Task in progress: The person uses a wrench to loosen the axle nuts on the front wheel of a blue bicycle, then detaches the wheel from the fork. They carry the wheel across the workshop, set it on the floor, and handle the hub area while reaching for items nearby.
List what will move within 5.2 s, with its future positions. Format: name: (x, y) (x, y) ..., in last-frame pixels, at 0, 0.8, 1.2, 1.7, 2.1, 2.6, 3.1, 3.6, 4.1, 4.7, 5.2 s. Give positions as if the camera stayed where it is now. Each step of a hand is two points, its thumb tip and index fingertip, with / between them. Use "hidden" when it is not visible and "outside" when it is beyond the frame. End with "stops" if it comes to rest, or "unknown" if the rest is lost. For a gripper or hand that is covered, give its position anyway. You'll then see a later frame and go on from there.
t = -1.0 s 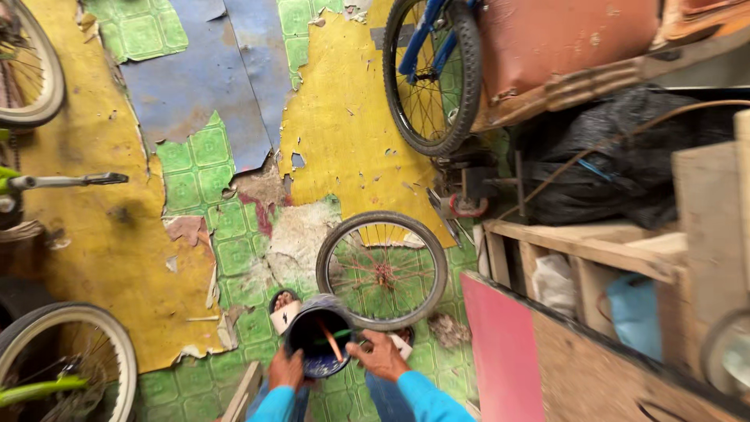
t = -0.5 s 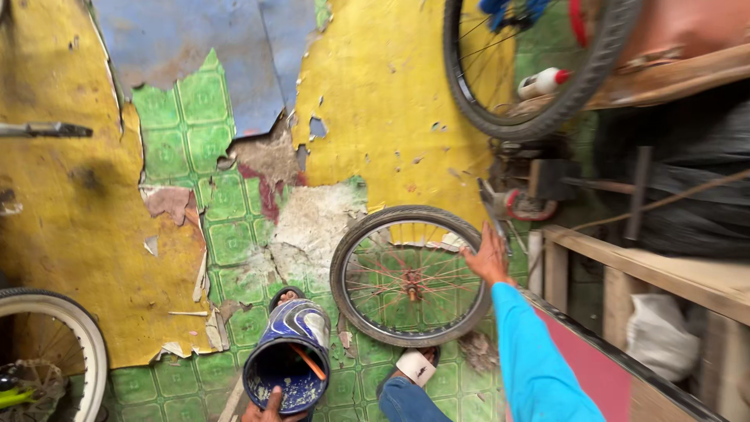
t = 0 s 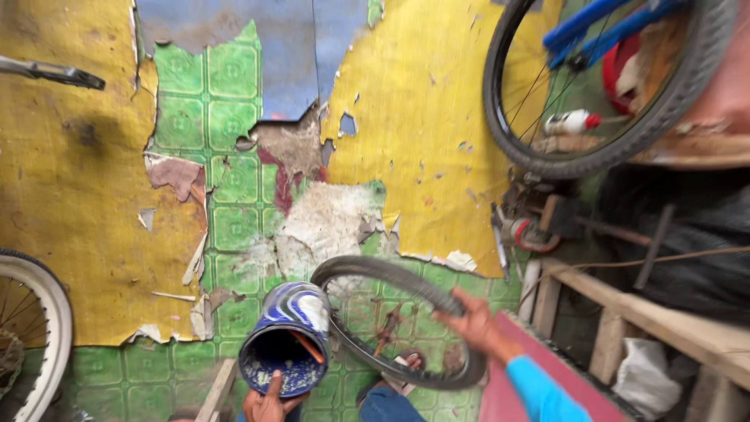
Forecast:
bicycle wheel with red spokes: (393, 324) (398, 164) (393, 171) (400, 176) (403, 181) (403, 181) (403, 181) (393, 178) (385, 174) stops
dark blue patterned bucket: (287, 345) (268, 264) (222, 190) (235, 185) stops
small dark gray block: hidden hidden hidden hidden hidden (542, 237) (542, 237) (538, 240) (528, 232) (550, 226) (574, 218)
left hand: (278, 369)/(272, 355) (257, 288)/(259, 284) (211, 205)/(212, 209) (231, 199)/(225, 205) (379, 263)/(380, 246) (432, 343)/(440, 340) (373, 190)/(364, 174) (358, 215)/(353, 203) (347, 218)/(346, 205) stops
right hand: (433, 310)/(447, 292) (458, 203)/(454, 209) (451, 200)/(453, 211) (455, 185)/(482, 176) (491, 202)/(497, 198) (555, 228)/(547, 231) (533, 235)/(527, 235) (518, 236)/(549, 245) (532, 238)/(533, 235) (555, 237)/(554, 234) (549, 236)/(558, 239)

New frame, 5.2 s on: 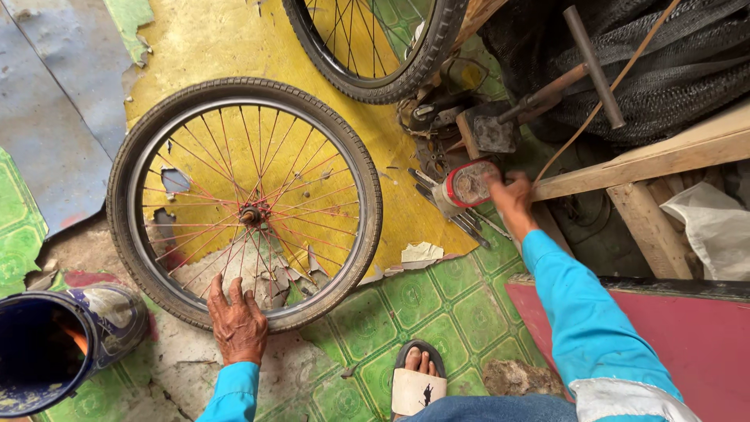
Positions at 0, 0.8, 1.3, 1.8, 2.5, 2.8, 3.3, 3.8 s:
red oval container lid: (472, 184) (457, 198) (447, 247) (448, 254) stops
left hand: (250, 295)/(238, 279) (263, 278)/(242, 269) (263, 284)/(237, 274) (251, 295)/(234, 282) stops
right hand: (487, 172)/(500, 170) (454, 217)/(457, 174) (442, 267)/(444, 221) (484, 189)/(481, 184) (483, 195)/(475, 190) (479, 197)/(475, 190) (472, 193)/(470, 186) (485, 194)/(479, 190)

